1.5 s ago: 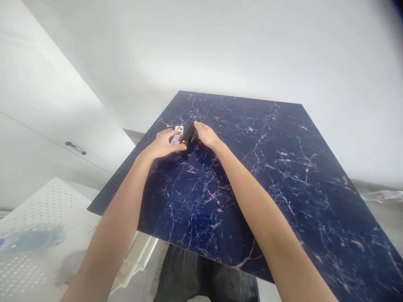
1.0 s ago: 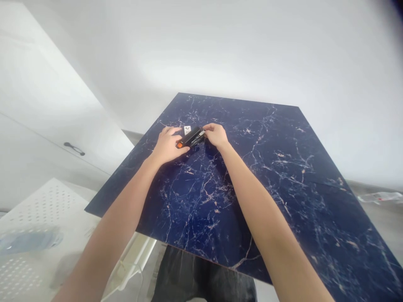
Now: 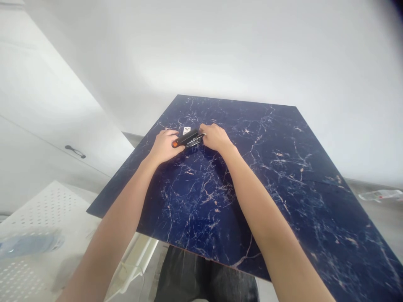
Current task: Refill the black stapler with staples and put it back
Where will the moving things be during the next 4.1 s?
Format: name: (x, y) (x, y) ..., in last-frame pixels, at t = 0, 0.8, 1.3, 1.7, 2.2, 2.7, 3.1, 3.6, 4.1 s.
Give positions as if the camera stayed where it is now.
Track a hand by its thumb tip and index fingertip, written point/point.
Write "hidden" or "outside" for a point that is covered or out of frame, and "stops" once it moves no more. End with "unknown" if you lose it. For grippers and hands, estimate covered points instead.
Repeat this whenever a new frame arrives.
red and white staple box: hidden (170, 141) (169, 140) (169, 139) (201, 146) (198, 149) (198, 152) (194, 149) (194, 149)
white box with stapler picture: (187, 131) (187, 131) (187, 131) (187, 131) (187, 131) (184, 125) (177, 124) (177, 125) (179, 127)
left hand: (184, 147)/(180, 145) (168, 140)/(167, 136) (171, 146)/(167, 138) (170, 142)/(168, 140) (203, 152)/(200, 147) (177, 130)/(183, 129) (173, 128)/(176, 131) (177, 131)/(181, 130) (178, 134)/(181, 130)
right hand: (207, 136)/(201, 133) (202, 136)/(199, 123) (198, 138)/(191, 129) (201, 134)/(194, 128) (209, 124)/(204, 120) (201, 139)/(199, 139) (192, 148)/(193, 141) (194, 145)/(193, 136) (191, 138)/(191, 128)

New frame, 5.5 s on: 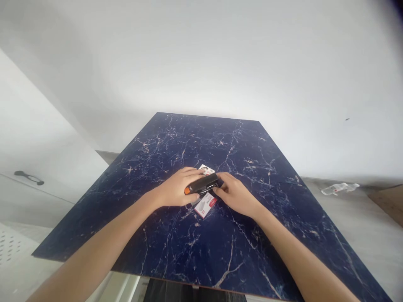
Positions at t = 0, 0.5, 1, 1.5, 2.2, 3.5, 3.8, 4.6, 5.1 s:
black stapler with orange button: (203, 185) (202, 184) (205, 183) (205, 183) (207, 185) (203, 184) (202, 186) (211, 184) (214, 186)
red and white staple box: (205, 205) (206, 207) (206, 207) (206, 207) (206, 207) (206, 207) (206, 207) (206, 210) (209, 222)
red and white staple box: hidden (193, 174) (190, 174) (193, 175) (193, 175) (193, 175) (193, 175) (198, 184) (201, 193)
silver strip of staples: (195, 202) (195, 202) (195, 202) (198, 202) (231, 181) hidden hidden hidden hidden
left hand: (198, 197)/(210, 181) (191, 190)/(196, 179) (191, 186)/(191, 182) (196, 200)/(194, 204) (197, 184)/(202, 179) (192, 191)/(192, 184) (194, 192)/(192, 184) (194, 189)/(202, 184) (194, 196)/(202, 192)
right hand: (215, 188)/(210, 181) (212, 193)/(219, 195) (232, 190)/(233, 190) (218, 199)/(215, 201) (235, 185)/(232, 184) (223, 193)/(229, 198) (220, 203)/(219, 197) (206, 222)/(214, 211) (208, 230)/(217, 218)

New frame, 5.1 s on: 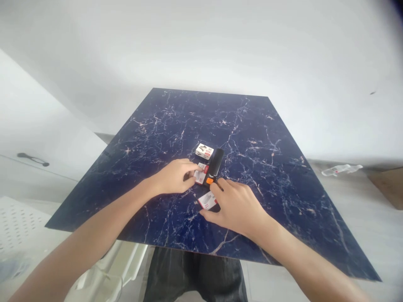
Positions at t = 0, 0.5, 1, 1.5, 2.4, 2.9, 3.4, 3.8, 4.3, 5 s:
black stapler with orange button: (214, 166) (218, 162) (219, 168) (217, 168) (216, 167) (217, 167) (217, 166) (225, 162) (298, 143) (305, 144)
red and white staple box: (208, 200) (208, 193) (206, 175) (205, 173) (204, 175) (204, 174) (204, 174) (213, 169) (285, 149) (289, 157)
red and white staple box: (200, 174) (205, 173) (206, 185) (205, 185) (204, 186) (204, 186) hidden hidden hidden (288, 164)
white box with stapler picture: (204, 152) (204, 152) (204, 152) (204, 152) (201, 154) (205, 157) (204, 158) (213, 154) (284, 140) (283, 144)
left hand: (193, 176)/(201, 173) (199, 169)/(205, 169) (201, 190)/(201, 177) (204, 185)/(205, 168) (188, 158)/(202, 153) (195, 166)/(207, 159) (200, 190)/(206, 148) (211, 182)/(216, 144) (285, 162)/(287, 129) (295, 153)/(283, 122)
right hand: (206, 208)/(216, 197) (213, 205)/(208, 197) (222, 170)/(221, 159) (218, 177)/(218, 160) (217, 175)/(217, 159) (217, 176)/(217, 159) (214, 184)/(214, 160) (224, 177)/(223, 158) (291, 154)/(291, 147) (312, 142)/(330, 131)

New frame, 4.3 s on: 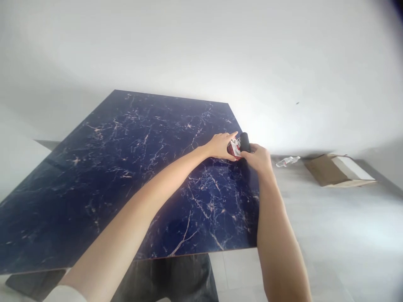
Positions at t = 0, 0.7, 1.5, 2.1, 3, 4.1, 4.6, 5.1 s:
red and white staple box: hidden (238, 161) (238, 161) (238, 161) (238, 161) (238, 161) (233, 160) (230, 160)
left hand: (236, 160)/(237, 132) (241, 152)/(232, 126) (175, 168)/(185, 167) (178, 167)/(185, 161) (178, 165)/(186, 161) (155, 156)/(141, 169) (154, 158)/(138, 168) (158, 157)/(143, 165)
right hand: (241, 153)/(241, 147) (251, 142)/(262, 133) (162, 166)/(156, 154) (162, 166)/(156, 154) (162, 164)/(157, 149) (237, 140)/(257, 136) (239, 143)/(247, 144) (236, 143)/(243, 144)

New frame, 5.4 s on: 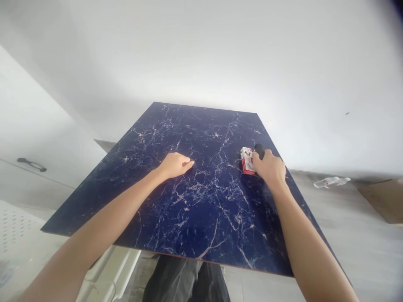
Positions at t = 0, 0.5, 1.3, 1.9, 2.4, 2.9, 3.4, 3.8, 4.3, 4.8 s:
black stapler with orange button: (260, 153) (217, 152) (150, 151) (158, 151) (154, 151) (151, 153) (152, 153) (153, 154) (154, 154) (157, 150)
red and white staple box: (249, 164) (207, 164) (140, 154) (144, 154) (141, 154) (138, 153) (136, 153) (164, 157) (156, 158) (156, 158)
red and white staple box: (248, 171) (206, 171) (133, 166) (132, 165) (130, 163) stops
white box with stapler picture: (246, 154) (206, 151) (136, 145) stops
left hand: (193, 163)/(181, 170) (191, 159)/(185, 165) (145, 164)/(146, 145) (154, 161)/(149, 158) (150, 159)/(143, 157) unknown
right hand: (255, 154)/(263, 158) (213, 152)/(217, 155) (160, 147)/(153, 143) (175, 144)/(168, 142) (173, 147)/(167, 148) (175, 144)/(168, 143) (168, 143)/(164, 141) (170, 141)/(166, 139) (169, 143)/(164, 140) (169, 146)/(166, 146)

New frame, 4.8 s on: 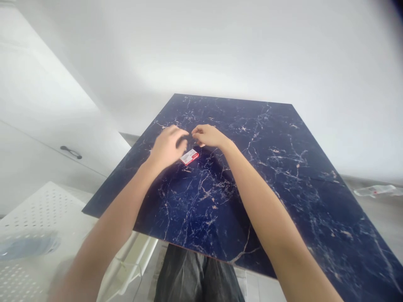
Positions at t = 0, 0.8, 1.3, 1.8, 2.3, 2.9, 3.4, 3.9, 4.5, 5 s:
black stapler with orange button: (183, 141) (169, 140) (169, 140) (169, 140) (169, 139) (177, 141) (212, 166) (221, 172) stops
red and white staple box: (190, 156) (190, 156) (190, 156) (190, 156) (190, 156) (186, 153) (214, 185) (219, 198) stops
red and white staple box: (159, 151) (159, 151) (159, 151) (159, 151) (157, 153) hidden hidden hidden (196, 168) (197, 171)
white box with stapler picture: (170, 133) (170, 133) (170, 133) (170, 133) (164, 127) hidden hidden (222, 163) stops
left hand: (185, 144)/(188, 138) (206, 160)/(208, 160) (210, 164)/(219, 166) (208, 162)/(216, 165) (166, 128)/(165, 123) (181, 145)/(183, 136) (210, 174)/(219, 163) (213, 179)/(216, 168) (202, 176)/(202, 171) (194, 155)/(194, 165)
right hand: (194, 137)/(191, 137) (217, 131)/(212, 130) (237, 170)/(231, 161) (234, 174)/(229, 166) (232, 176)/(228, 166) (233, 176)/(228, 166) (237, 170)/(228, 167) (244, 174)/(234, 167) (255, 177)/(252, 175) (236, 191)/(232, 194)

